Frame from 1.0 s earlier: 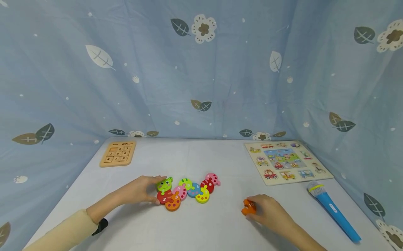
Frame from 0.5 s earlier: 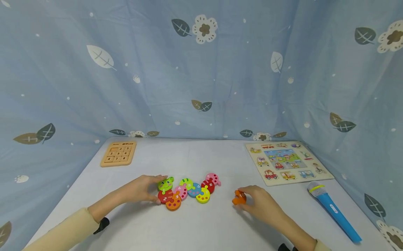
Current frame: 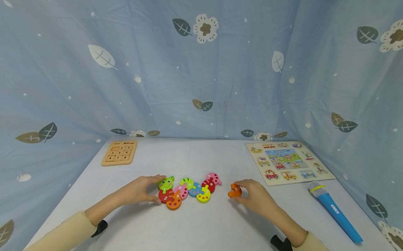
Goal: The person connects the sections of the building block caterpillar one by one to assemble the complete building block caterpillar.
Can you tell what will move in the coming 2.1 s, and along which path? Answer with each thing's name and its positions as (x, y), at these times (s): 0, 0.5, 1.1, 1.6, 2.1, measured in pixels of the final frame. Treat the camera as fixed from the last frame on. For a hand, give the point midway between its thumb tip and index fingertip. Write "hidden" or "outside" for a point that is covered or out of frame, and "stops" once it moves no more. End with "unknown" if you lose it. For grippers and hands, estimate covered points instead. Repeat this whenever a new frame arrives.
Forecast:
orange caterpillar block piece: (235, 191) (231, 186) (225, 183) stops
right hand: (232, 194) (228, 189) (223, 186) (219, 185) (219, 186)

